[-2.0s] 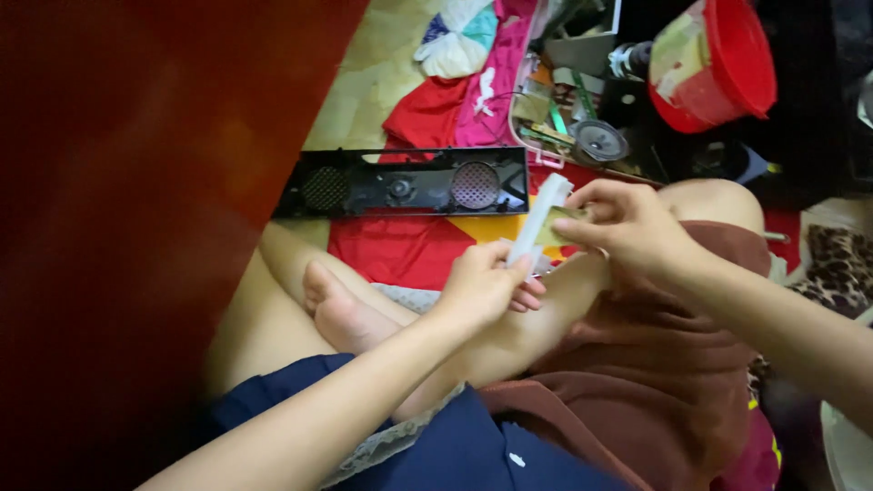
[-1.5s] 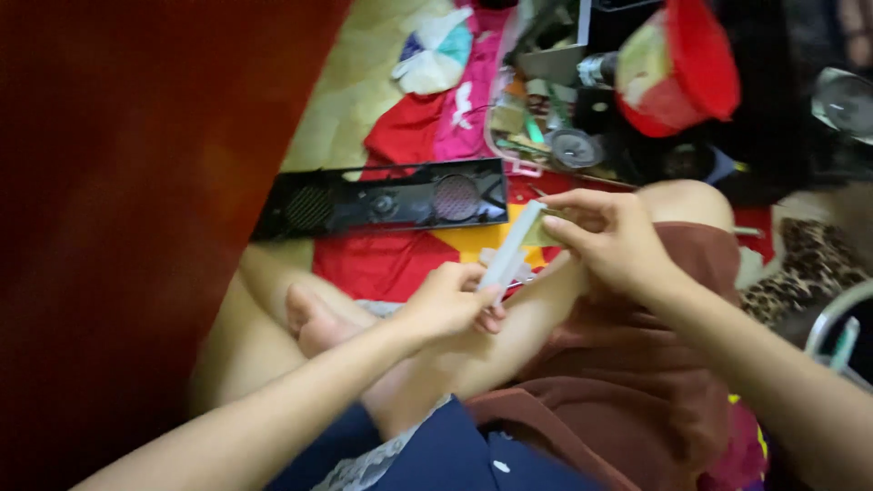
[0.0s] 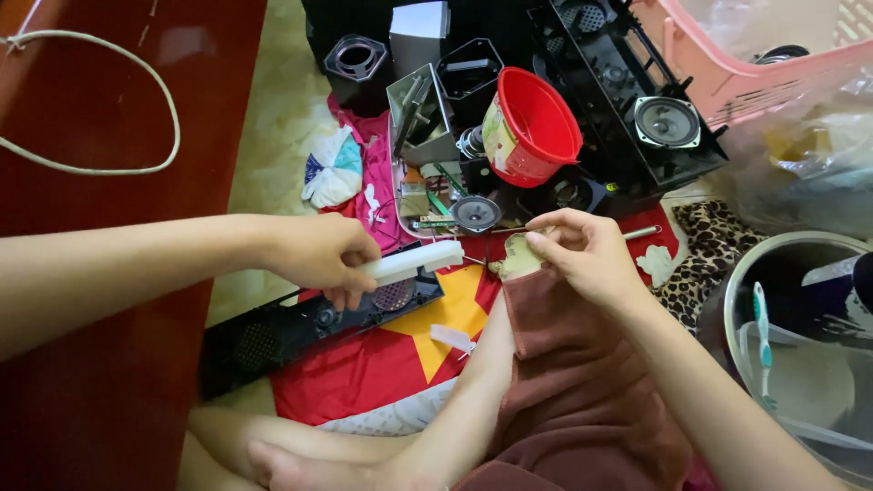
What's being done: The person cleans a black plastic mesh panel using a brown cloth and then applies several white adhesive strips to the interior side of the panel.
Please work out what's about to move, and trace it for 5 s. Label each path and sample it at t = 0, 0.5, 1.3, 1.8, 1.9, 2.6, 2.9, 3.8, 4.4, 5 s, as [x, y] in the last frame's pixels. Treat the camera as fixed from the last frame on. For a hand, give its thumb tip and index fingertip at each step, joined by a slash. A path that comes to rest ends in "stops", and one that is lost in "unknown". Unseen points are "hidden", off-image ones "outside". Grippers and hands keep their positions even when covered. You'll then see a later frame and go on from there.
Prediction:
white plastic strip piece: [409, 262] [415, 254] [433, 224] [431, 232] [436, 232] [448, 244] [422, 232] [440, 261] [400, 254] [405, 258]
small piece of sandpaper: [518, 255] [527, 252] [510, 253] [520, 240] [522, 241] [479, 246] [459, 237] [466, 231] [473, 240] [451, 247]
left hand: [368, 286]/[366, 292] [369, 276]/[368, 284] [403, 253]/[400, 256] [395, 258]/[395, 262] [402, 255]/[401, 259] [423, 270]/[416, 281] [389, 259]/[391, 260] [430, 292]/[431, 282] [373, 289]/[357, 302] [387, 292]/[385, 290]
right hand: [532, 242]/[527, 227] [537, 243]/[534, 228] [522, 239]/[525, 236] [531, 229]/[535, 226] [533, 229]/[535, 227] [483, 232]/[488, 225] [464, 223]/[467, 218] [479, 231]/[481, 225] [490, 235]/[494, 234] [464, 244]/[473, 237]

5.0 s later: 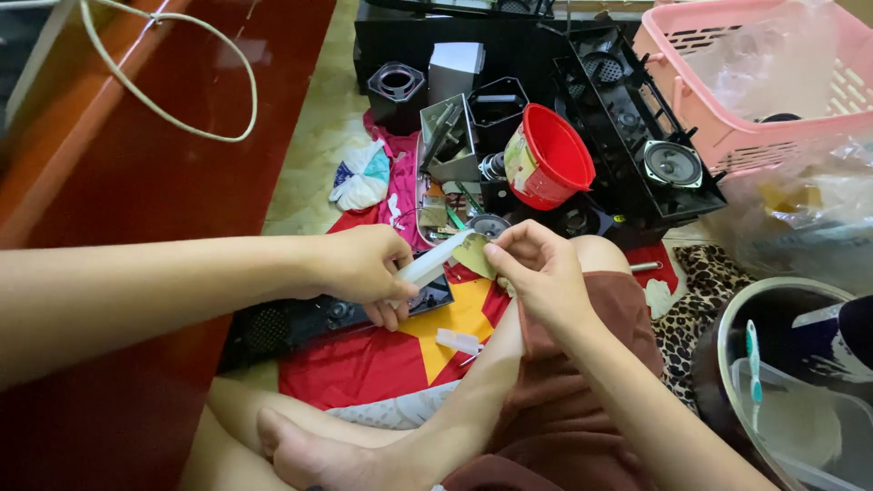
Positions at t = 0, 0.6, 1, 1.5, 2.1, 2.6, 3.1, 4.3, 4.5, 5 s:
white plastic strip piece: [431, 261] [431, 262] [453, 264] [441, 243] [473, 254] [464, 248] [477, 254] [481, 261] stops
small piece of sandpaper: [473, 255] [473, 257] [502, 256] [504, 250] [485, 272] [482, 265] [486, 283] [495, 290] [502, 281] [492, 296]
left hand: [414, 290]/[409, 289] [414, 287]/[404, 289] [440, 292]/[425, 295] [427, 268]/[415, 273] [471, 284]/[452, 287] [458, 280]/[450, 269] [470, 288]/[462, 272] [482, 291]/[477, 282] [477, 300]/[471, 291] [479, 299]/[473, 288]
right hand: [485, 253]/[494, 247] [482, 250]/[492, 245] [510, 256]/[518, 252] [517, 249]/[525, 247] [490, 267]/[501, 263] [498, 272]/[499, 261] [493, 284]/[495, 275] [502, 278]/[500, 264] [519, 273]/[516, 258] [498, 288]/[495, 275]

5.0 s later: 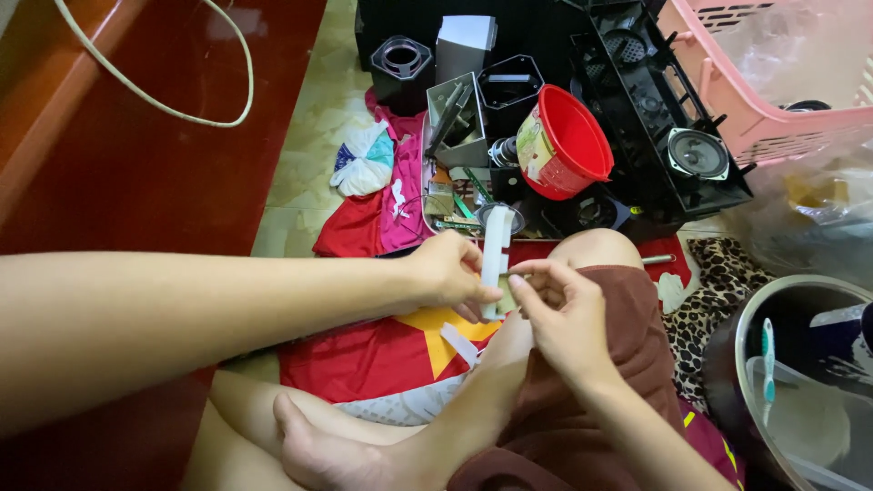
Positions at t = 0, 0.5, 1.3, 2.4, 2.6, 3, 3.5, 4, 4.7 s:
white plastic strip piece: [495, 261] [503, 264] [498, 266] [513, 275] [498, 249] [493, 247] [511, 271] [510, 255] [496, 241]
small piece of sandpaper: [507, 292] [515, 288] [510, 285] [550, 253] [520, 269] [525, 255] [535, 264] [523, 269] [516, 270]
left hand: [495, 295]/[488, 283] [504, 298]/[496, 286] [502, 302]/[490, 291] [507, 313]/[501, 300] [498, 284]/[490, 274] [493, 279]/[484, 270] [508, 311]/[501, 296] [508, 292]/[501, 281] [502, 275]/[492, 268]
right hand: [514, 284]/[512, 270] [521, 280]/[520, 268] [516, 281]/[518, 269] [565, 245]/[567, 232] [533, 266]/[530, 254] [545, 246]/[547, 232] [545, 251]/[550, 239] [529, 266]/[533, 251] [514, 272]/[515, 253]

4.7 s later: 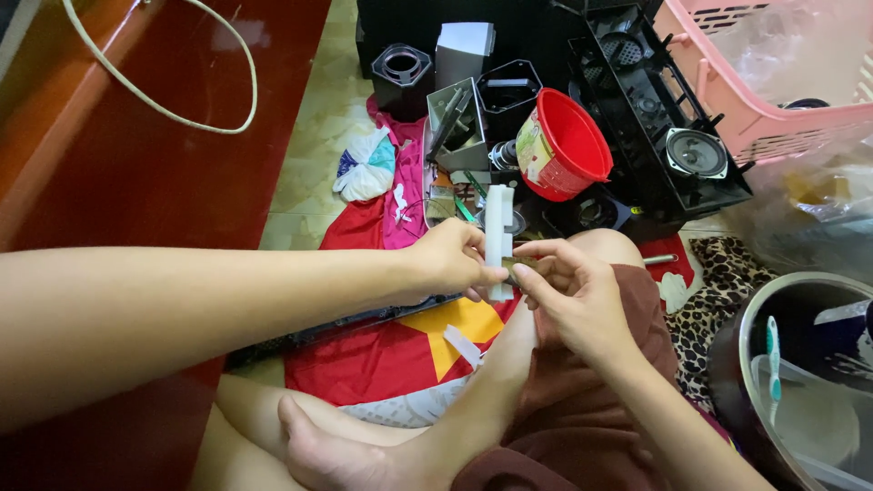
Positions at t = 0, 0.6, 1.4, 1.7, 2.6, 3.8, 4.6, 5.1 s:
white plastic strip piece: [498, 241] [498, 245] [507, 256] [508, 267] [501, 287] [509, 278] [505, 274] [512, 257]
small piece of sandpaper: [517, 270] [517, 275] [523, 288] [524, 279] [527, 274] [546, 280] [543, 266] [557, 234]
left hand: [503, 275]/[494, 268] [502, 275]/[493, 271] [504, 290]/[498, 281] [507, 297]/[502, 289] [494, 304]/[493, 296] [512, 301]/[506, 292] [508, 299]/[504, 285] [517, 281]/[511, 266]
right hand: [515, 272]/[517, 253] [522, 288]/[520, 259] [527, 300]/[521, 276] [530, 286]/[527, 265] [531, 285]/[528, 270] [536, 283]/[549, 256] [547, 260]/[553, 245] [571, 225]/[580, 232]

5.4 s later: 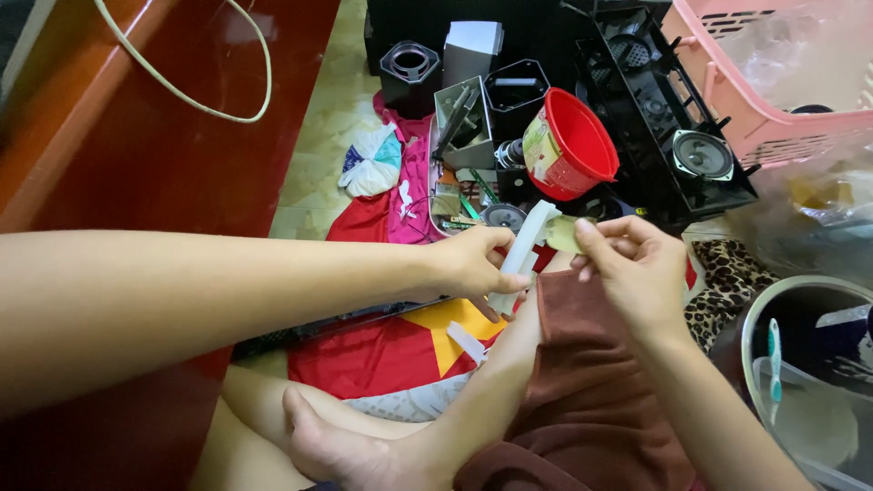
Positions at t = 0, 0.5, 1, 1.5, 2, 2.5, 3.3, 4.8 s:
white plastic strip piece: [521, 255] [519, 267] [517, 274] [513, 287] [504, 298] [511, 293] [513, 296] [498, 296]
small piece of sandpaper: [563, 233] [564, 237] [550, 259] [585, 240] [528, 274] [519, 282] [524, 291] [522, 277]
left hand: [527, 281]/[522, 267] [524, 295]/[521, 281] [521, 297]/[517, 285] [517, 313]/[509, 302] [522, 334]/[509, 315] [515, 333]/[513, 308] [511, 338]/[505, 315] [509, 332]/[501, 292]
right hand: [580, 223]/[587, 232] [577, 228]/[581, 237] [554, 248]/[559, 252] [611, 224]/[612, 230] [536, 263]/[544, 263] [515, 282]/[530, 273] [521, 287]/[527, 280] [511, 283]/[523, 239]

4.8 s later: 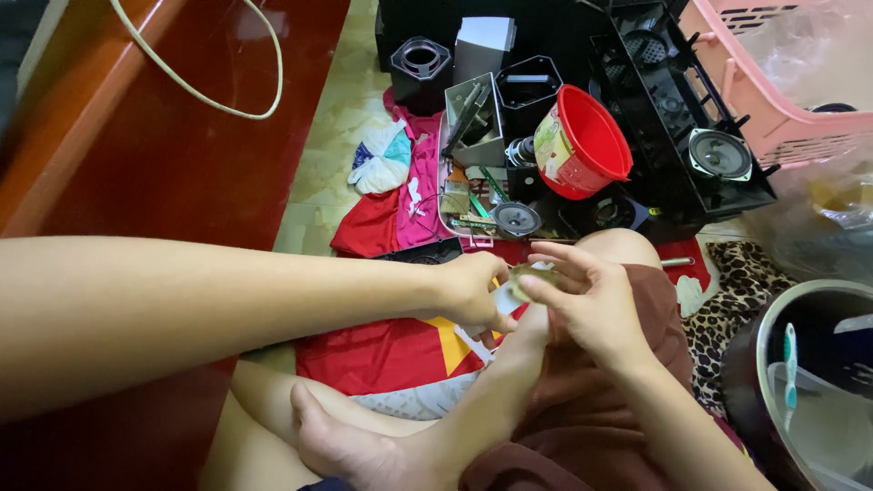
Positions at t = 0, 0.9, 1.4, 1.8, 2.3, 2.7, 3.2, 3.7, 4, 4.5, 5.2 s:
white plastic strip piece: [506, 299] [508, 296] [504, 295] [504, 294] [513, 292] [510, 292] [522, 285] [515, 290] [514, 294] [514, 288] [513, 297]
small piece of sandpaper: [531, 280] [546, 271] [524, 287] [534, 284] [542, 272] [530, 283] [559, 262] [528, 283] [534, 273] [542, 269] [537, 266]
left hand: [516, 335]/[509, 294] [508, 333]/[509, 301] [510, 334]/[509, 295] [509, 329]/[511, 293] [517, 321]/[515, 289] [517, 322]/[514, 292] [521, 319]/[519, 288] [520, 316]/[519, 287] [523, 317]/[520, 283] [523, 315]/[519, 282] [537, 295]/[537, 288]
right hand: [520, 286]/[532, 241] [534, 272]/[532, 249] [512, 295]/[533, 242] [520, 290]/[534, 242] [528, 276]/[538, 245] [520, 286]/[536, 253] [545, 262]/[543, 248] [518, 291]/[535, 253] [526, 275]/[537, 251] [531, 267]/[539, 244] [533, 266]/[541, 228]

